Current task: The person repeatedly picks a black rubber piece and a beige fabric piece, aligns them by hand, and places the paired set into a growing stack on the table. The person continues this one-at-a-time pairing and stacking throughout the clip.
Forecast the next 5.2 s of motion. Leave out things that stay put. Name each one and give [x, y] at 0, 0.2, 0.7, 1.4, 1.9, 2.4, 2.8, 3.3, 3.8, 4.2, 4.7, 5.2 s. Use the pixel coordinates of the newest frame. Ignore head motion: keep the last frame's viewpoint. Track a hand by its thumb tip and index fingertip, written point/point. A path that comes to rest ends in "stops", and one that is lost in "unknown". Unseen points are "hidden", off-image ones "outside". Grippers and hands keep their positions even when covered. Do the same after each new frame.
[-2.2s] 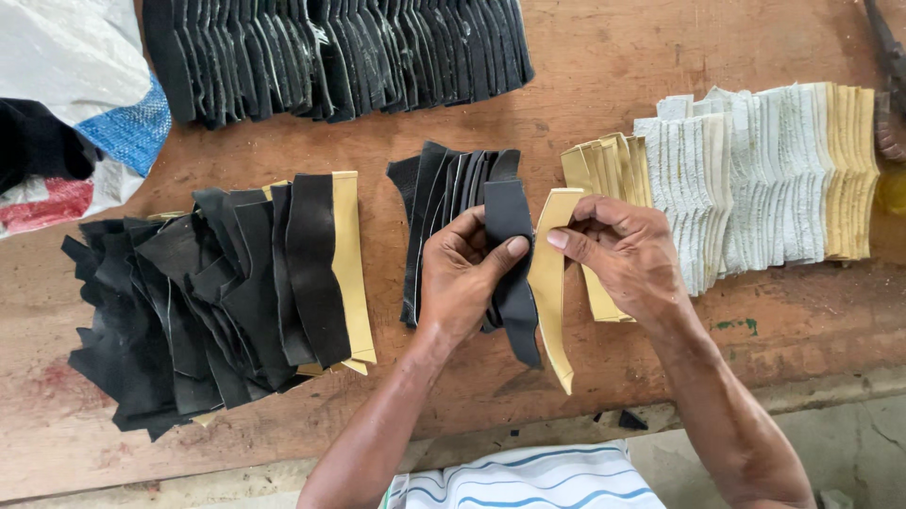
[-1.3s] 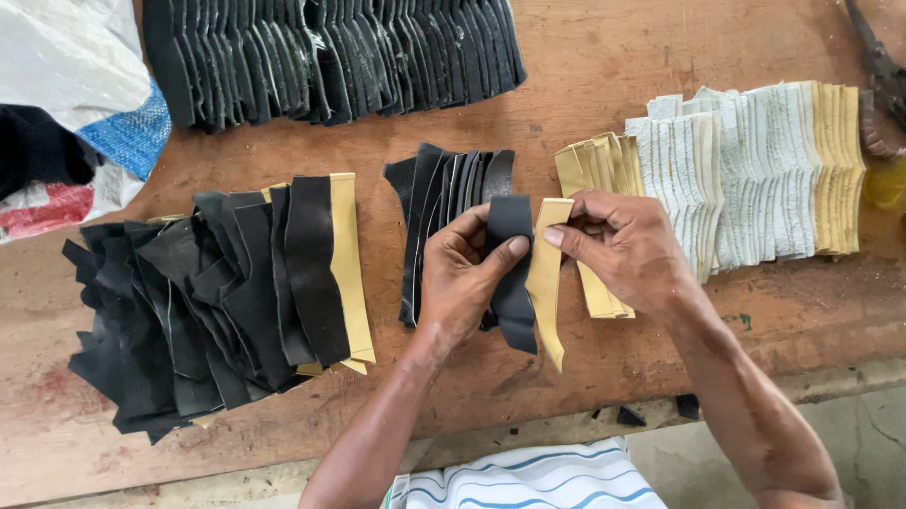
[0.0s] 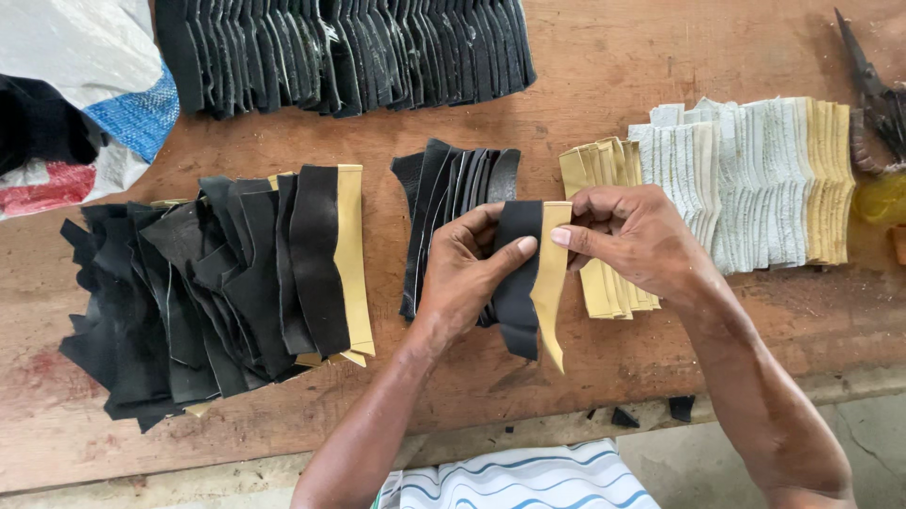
black rubber piece: [517, 279] [512, 276] [510, 282] [508, 273] [508, 279] [508, 279] [508, 282] [507, 287] [509, 291] [528, 225] [586, 227] [562, 266]
beige fabric piece: [548, 283] [543, 278] [541, 283] [544, 272] [541, 278] [540, 276] [538, 279] [538, 282] [540, 287] [534, 182] [548, 222] [526, 256]
left hand: [533, 245]/[530, 214] [529, 237]/[526, 209] [530, 240]/[527, 210] [521, 232]/[519, 203] [522, 230]/[514, 193] [521, 232]/[511, 193] [518, 227]/[508, 191] [517, 230]/[518, 212] [518, 236]/[519, 224] [451, 202]/[435, 182] [539, 251]/[543, 207] [532, 255]/[528, 222]
right hand: [560, 234]/[562, 232] [553, 229]/[561, 226] [551, 233]/[556, 232] [557, 217]/[562, 200] [554, 220]/[551, 211] [546, 222]/[545, 211] [544, 224]/[543, 212] [539, 224]/[535, 216] [544, 232]/[538, 222] [563, 295]/[556, 242] [580, 254]/[576, 215] [561, 256]/[545, 230]

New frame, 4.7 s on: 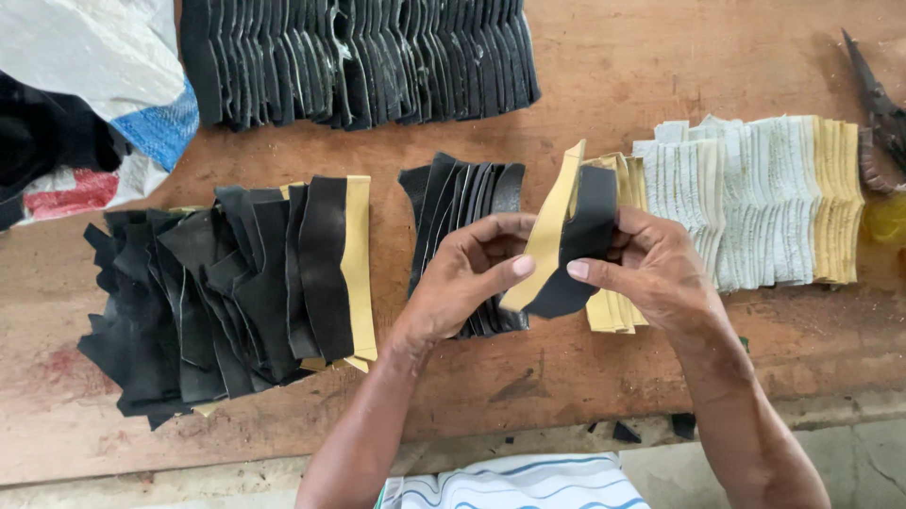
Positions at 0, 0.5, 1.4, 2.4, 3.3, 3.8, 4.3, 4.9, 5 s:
black rubber piece: [583, 243] [560, 281] [560, 303] [565, 295] [562, 297] [557, 292] [547, 287] [554, 283] [558, 283]
beige fabric piece: [546, 238] [525, 270] [527, 282] [527, 284] [525, 291] [523, 289] [516, 286] [522, 279] [524, 276]
left hand: [535, 266]/[542, 223] [530, 270]/[527, 236] [537, 280]/[535, 250] [536, 272]/[537, 265] [533, 271]/[535, 268] [533, 260]/[527, 275] [519, 251]/[523, 229] [525, 264]/[533, 229] [532, 263]/[530, 216]
right hand: [578, 269]/[575, 231] [559, 270]/[544, 245] [561, 286]/[559, 265] [559, 283]/[552, 264] [553, 282]/[546, 263] [561, 253]/[555, 236] [547, 251]/[538, 233] [555, 262]/[546, 236] [559, 272]/[552, 247]

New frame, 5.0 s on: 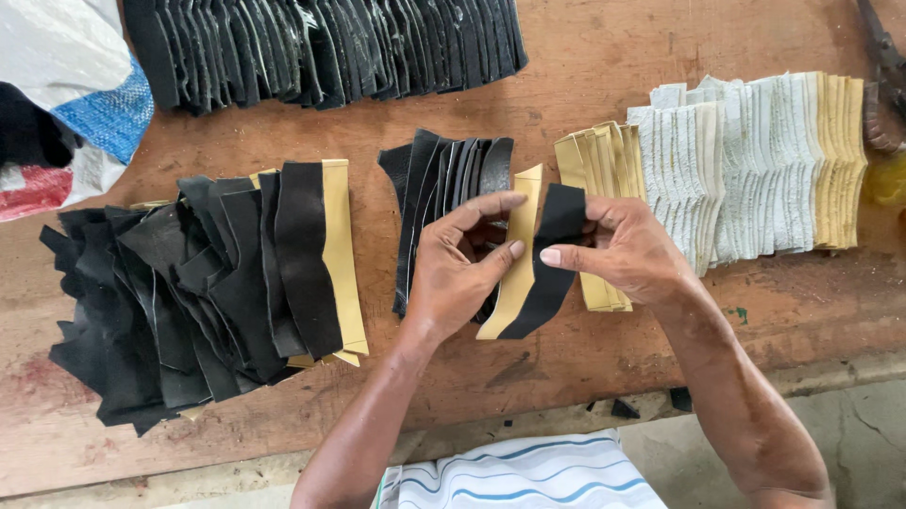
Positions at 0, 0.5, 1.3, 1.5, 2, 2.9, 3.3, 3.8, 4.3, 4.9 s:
black rubber piece: [553, 263] [557, 272] [558, 263] [558, 266] [557, 269] [556, 284] [551, 274] [552, 288] [546, 284] [545, 277]
beige fabric piece: [518, 257] [522, 272] [523, 268] [521, 267] [520, 269] [522, 283] [513, 270] [515, 285] [509, 281] [511, 275]
left hand: [525, 244]/[522, 194] [522, 251]/[495, 194] [520, 243]/[507, 200] [518, 239]/[507, 200] [521, 243]/[508, 203] [521, 246]/[523, 219] [522, 249]/[520, 219] [524, 254]/[524, 224] [528, 248]/[506, 228] [524, 246]/[518, 227]

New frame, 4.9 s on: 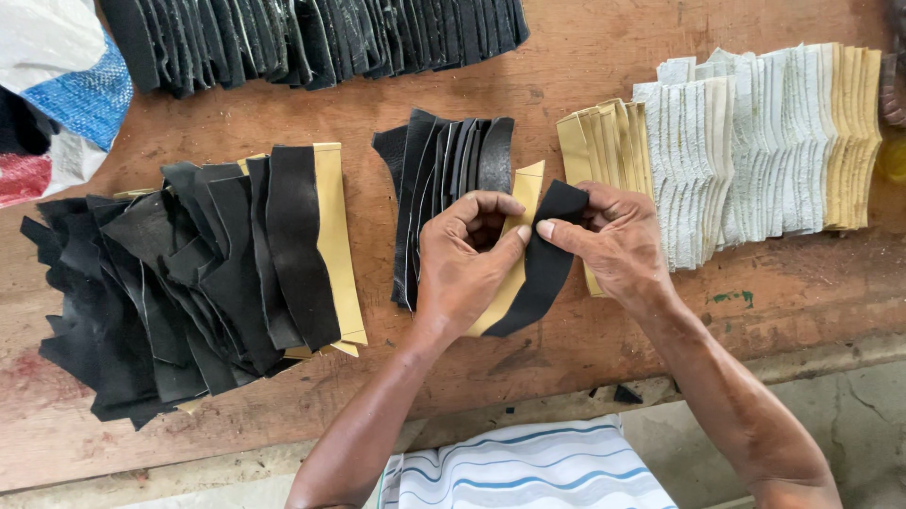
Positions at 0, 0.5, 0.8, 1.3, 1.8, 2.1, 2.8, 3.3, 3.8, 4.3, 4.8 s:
black rubber piece: [549, 262] [561, 273] [556, 266] [554, 270] [554, 272] [551, 276] [551, 283] [545, 267] [539, 270] [540, 269] [547, 273]
beige fabric piece: [514, 260] [518, 273] [518, 263] [518, 263] [518, 266] [515, 270] [515, 279] [515, 268] [513, 273] stops
left hand: [527, 230]/[521, 210] [529, 228]/[525, 201] [527, 230]/[524, 198] [519, 223]/[515, 193] [523, 230]/[522, 201] [523, 226]/[503, 182] [519, 217]/[514, 188] [512, 216]/[518, 205] [508, 210]/[517, 208] [510, 213]/[518, 204] [518, 219]/[524, 210]

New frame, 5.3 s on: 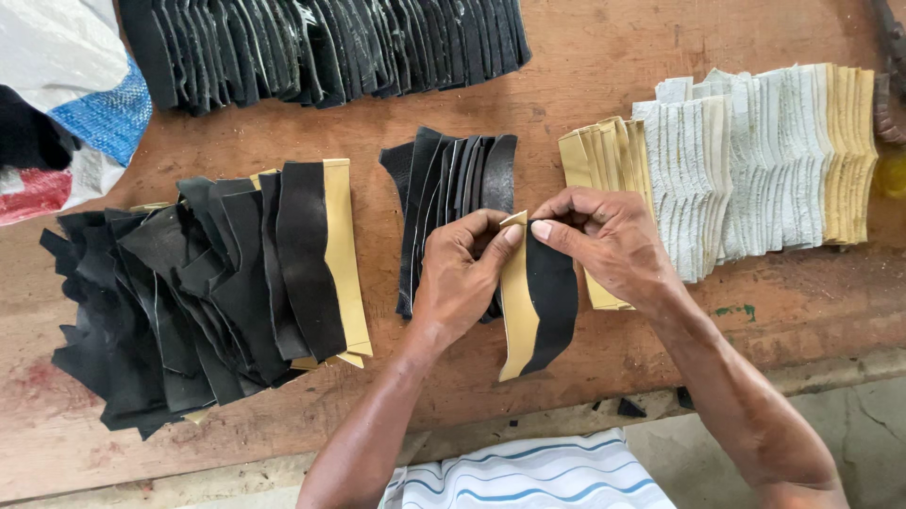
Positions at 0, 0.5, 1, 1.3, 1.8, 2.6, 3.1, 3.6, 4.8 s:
black rubber piece: [552, 290] [568, 277] [579, 280] [514, 257] [278, 255] [166, 179] stops
beige fabric piece: [518, 298] [530, 290] [536, 291] [490, 283] [397, 262] [347, 228] stops
long row of black rubber pieces: [326, 47] [326, 47] [326, 47] [326, 47] [326, 47] [326, 47] outside outside outside
left hand: [520, 229]/[525, 229] [525, 226]/[530, 210] [534, 234]/[532, 220] [478, 207]/[480, 239] [343, 352]/[312, 345] [294, 262]/[233, 193] [295, 116]/outside [402, 67]/outside [468, 250]/[450, 152]
right hand: [539, 229]/[535, 224] [551, 223]/[543, 208] [546, 243]/[548, 243] [526, 318]/[526, 252] [403, 200]/[369, 166] [425, 85]/outside outside [533, 20]/outside [496, 228]/[484, 136]

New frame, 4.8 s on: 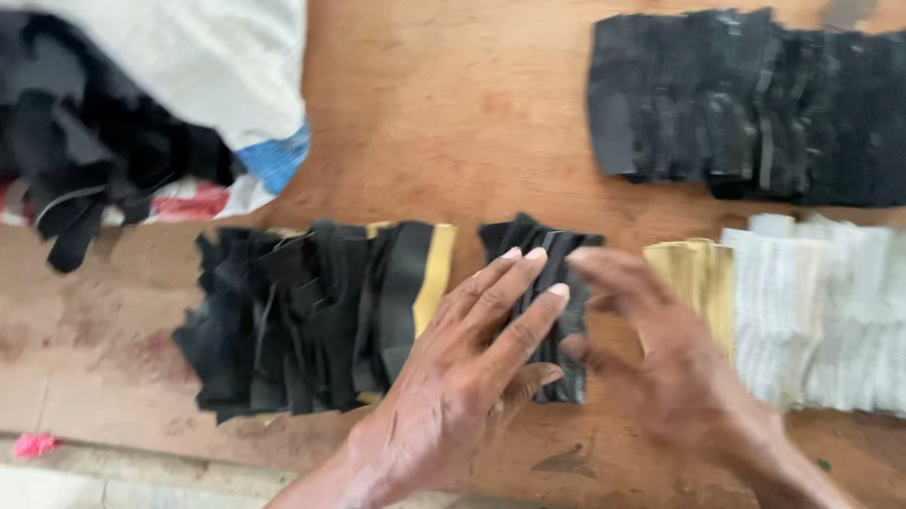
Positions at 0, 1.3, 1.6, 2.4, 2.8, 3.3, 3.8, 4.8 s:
black rubber piece: [402, 290] [394, 305] [421, 218] [518, 184] [527, 160] [521, 156] [520, 164] [489, 179]
beige fabric piece: [430, 290] [414, 307] [433, 232] [509, 207] [525, 190] [517, 182] [516, 191] [500, 205]
stack of paired black and beige pieces: [314, 320] [357, 314] [383, 209] [461, 122] [484, 111] [509, 105] [509, 112] [503, 123]
left hand: [551, 373]/[556, 288] [301, 300]/[272, 271] [354, 198]/[300, 143] [448, 193]/[472, 122] [495, 175]/[494, 97] [489, 149]/[400, 47] [481, 145]/[409, 79] [446, 117]/[411, 76]
right hand: [575, 345]/[581, 260] [390, 343]/[383, 329] [405, 266]/[401, 248] [488, 61]/[501, 27] [451, 78]/[461, 31] [520, 29]/[535, 11] [502, 53]/outside [515, 178]/[506, 93]

